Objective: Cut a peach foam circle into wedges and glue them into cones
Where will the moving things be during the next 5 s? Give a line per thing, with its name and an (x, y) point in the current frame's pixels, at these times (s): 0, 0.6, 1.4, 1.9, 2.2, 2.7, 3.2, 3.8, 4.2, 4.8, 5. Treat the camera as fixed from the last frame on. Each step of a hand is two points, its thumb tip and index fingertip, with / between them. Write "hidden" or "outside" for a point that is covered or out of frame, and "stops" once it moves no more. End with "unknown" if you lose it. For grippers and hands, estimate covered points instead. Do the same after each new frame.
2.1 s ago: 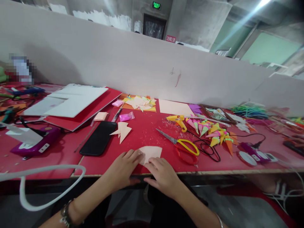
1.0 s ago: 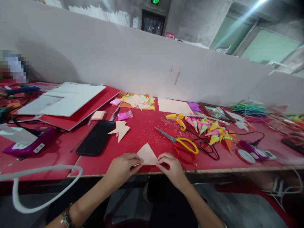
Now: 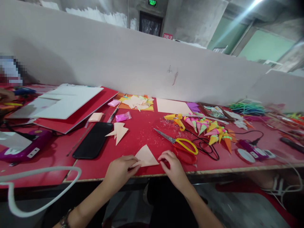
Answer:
left hand: (138, 165)/(139, 166) (138, 165)/(140, 164) (138, 164)/(139, 164) (139, 163)/(139, 163) (139, 162)/(138, 162) (143, 165)/(139, 161) (141, 162)/(132, 168) (138, 164)/(133, 166) (139, 166)/(139, 164) (137, 163)/(131, 169) (137, 161)/(130, 167)
right hand: (162, 162)/(158, 162) (157, 165)/(156, 167) (156, 164)/(155, 166) (158, 162)/(157, 164) (162, 160)/(158, 160) (155, 163)/(155, 164) stops

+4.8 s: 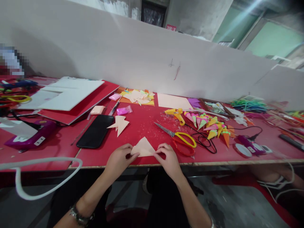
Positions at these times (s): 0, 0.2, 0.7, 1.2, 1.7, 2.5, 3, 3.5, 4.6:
peach foam wedge: (143, 148) (143, 148) (143, 148) (143, 148) (143, 149) (143, 148) (144, 148) (145, 146) (143, 157)
left hand: (138, 152)/(131, 158) (137, 151)/(131, 156) (137, 149)/(129, 156) (135, 148)/(129, 155) (139, 152)/(133, 153) (139, 149)/(132, 152) (139, 147)/(134, 142) (142, 159)/(153, 157) (123, 160)/(133, 151)
right hand: (155, 153)/(155, 155) (155, 152)/(155, 155) (155, 152)/(155, 154) (157, 153)/(155, 153) (157, 152)/(154, 153) (155, 153)/(155, 155) (155, 153)/(155, 154) (155, 154)/(155, 154) (148, 174)/(139, 159)

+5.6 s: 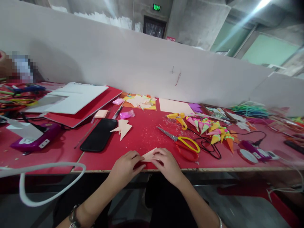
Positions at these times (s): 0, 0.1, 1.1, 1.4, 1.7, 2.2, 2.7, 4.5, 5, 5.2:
peach foam wedge: (150, 156) (149, 155) (151, 155) (151, 155) (150, 155) (152, 153) (154, 155) (147, 153) (142, 147) (143, 148)
scissors with red and yellow handles: (178, 139) (178, 139) (178, 139) (178, 139) (178, 139) (178, 139) (178, 139) (145, 112) stops
left hand: (143, 164)/(143, 161) (141, 160)/(141, 161) (140, 157)/(148, 155) (140, 157)/(151, 158) (140, 158)/(150, 156) (139, 159)/(150, 155) (139, 158)/(150, 156) (142, 163)/(150, 148) (141, 157)/(144, 140) (142, 160)/(145, 142)
right hand: (152, 160)/(151, 162) (152, 158)/(152, 161) (154, 154)/(156, 157) (157, 154)/(155, 152) (157, 157)/(150, 150) (148, 173)/(144, 159) (167, 169)/(162, 161) (146, 117)/(148, 115) (147, 146)/(143, 135) (151, 146)/(145, 144)

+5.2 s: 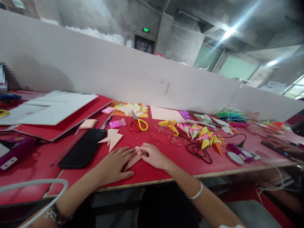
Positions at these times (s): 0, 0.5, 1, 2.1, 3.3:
peach foam wedge: (134, 159) (145, 156) (145, 154) hidden (136, 147)
yellow hot glue gun: (169, 124) (169, 124) (168, 123) (156, 133) (152, 140)
left hand: (133, 173)/(137, 152) (139, 179)/(146, 157) (143, 162)/(149, 151) unknown
right hand: (143, 156)/(137, 154) (165, 148)/(158, 150) (171, 128)/(171, 126) (159, 140)/(161, 135) (158, 145)/(157, 142)

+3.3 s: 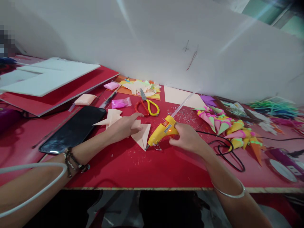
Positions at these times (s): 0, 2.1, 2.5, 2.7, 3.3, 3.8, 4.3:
peach foam wedge: (141, 135) hidden (142, 136) (142, 136) (142, 135) (147, 127) (151, 127)
yellow hot glue gun: (163, 130) (166, 119) (166, 119) (166, 121) (177, 112) (184, 111) (182, 110)
right hand: (171, 138)/(170, 132) (174, 125)/(174, 116) (174, 126)/(175, 117) (174, 127)/(175, 119) (178, 120)/(184, 115) (187, 122)/(195, 120) (189, 118)/(192, 120)

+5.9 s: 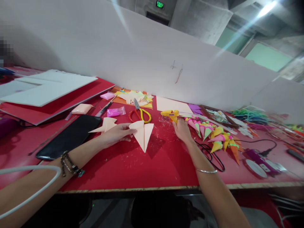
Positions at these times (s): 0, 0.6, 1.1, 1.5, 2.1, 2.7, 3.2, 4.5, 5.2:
peach foam wedge: (143, 134) (141, 133) (143, 138) (147, 135) (151, 131) (150, 132) (151, 130) (147, 138) (147, 145)
left hand: (138, 131)/(133, 133) (137, 129)/(137, 128) (142, 131)/(140, 136) (138, 124)/(145, 132) (143, 135)/(141, 138) (145, 137)/(138, 143) (140, 132)/(137, 139) (138, 132)/(129, 140) (144, 144)/(135, 153)
right hand: (174, 122)/(176, 121) (179, 119)/(182, 119) (147, 140)/(142, 140) (146, 137)/(143, 136) (150, 132)/(150, 133) (147, 135)/(146, 134) (155, 127)/(154, 131) (152, 133)/(149, 140) (149, 137)/(153, 146)

